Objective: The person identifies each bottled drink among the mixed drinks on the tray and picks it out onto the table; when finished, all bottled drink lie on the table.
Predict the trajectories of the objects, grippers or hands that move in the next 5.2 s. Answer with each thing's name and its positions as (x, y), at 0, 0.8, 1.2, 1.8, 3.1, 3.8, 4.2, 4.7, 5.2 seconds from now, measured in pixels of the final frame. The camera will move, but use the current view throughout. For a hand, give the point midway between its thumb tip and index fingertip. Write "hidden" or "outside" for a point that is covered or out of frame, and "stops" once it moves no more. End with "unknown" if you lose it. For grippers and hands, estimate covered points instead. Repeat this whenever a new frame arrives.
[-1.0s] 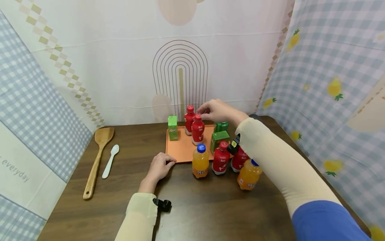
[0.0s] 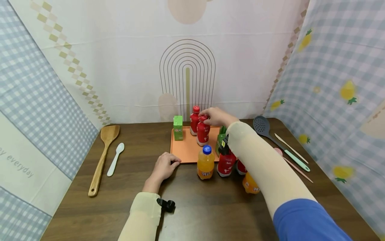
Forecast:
red drink bottle with red cap: (203, 131) (194, 138) (190, 143) (188, 146) (188, 162) (206, 181) (222, 183) (234, 182) (237, 181)
right hand: (203, 119) (193, 125) (188, 130) (186, 134) (186, 147) (206, 167) (222, 170) (235, 168) (239, 168)

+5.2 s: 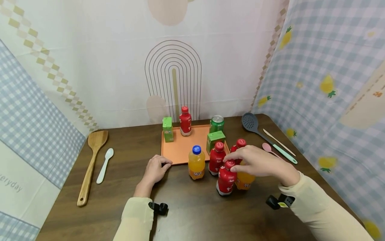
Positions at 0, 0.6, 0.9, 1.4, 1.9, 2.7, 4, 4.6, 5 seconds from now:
right hand: (228, 166) (229, 169) (229, 169) (228, 167) (223, 158) (200, 135) (180, 111) (183, 110) (183, 113)

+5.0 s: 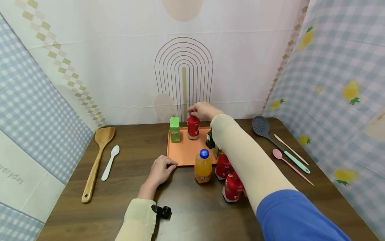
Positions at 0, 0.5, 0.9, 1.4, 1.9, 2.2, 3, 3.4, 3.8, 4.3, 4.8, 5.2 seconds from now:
red drink bottle with red cap: (193, 125) (191, 132) (191, 136) (190, 142) (189, 147) (189, 148) (184, 148) (180, 154) (185, 165) (196, 180) (204, 183) (206, 186)
right hand: (191, 113) (188, 119) (188, 124) (188, 131) (186, 136) (186, 139) (181, 138) (177, 143) (180, 155) (193, 170) (202, 175) (204, 177)

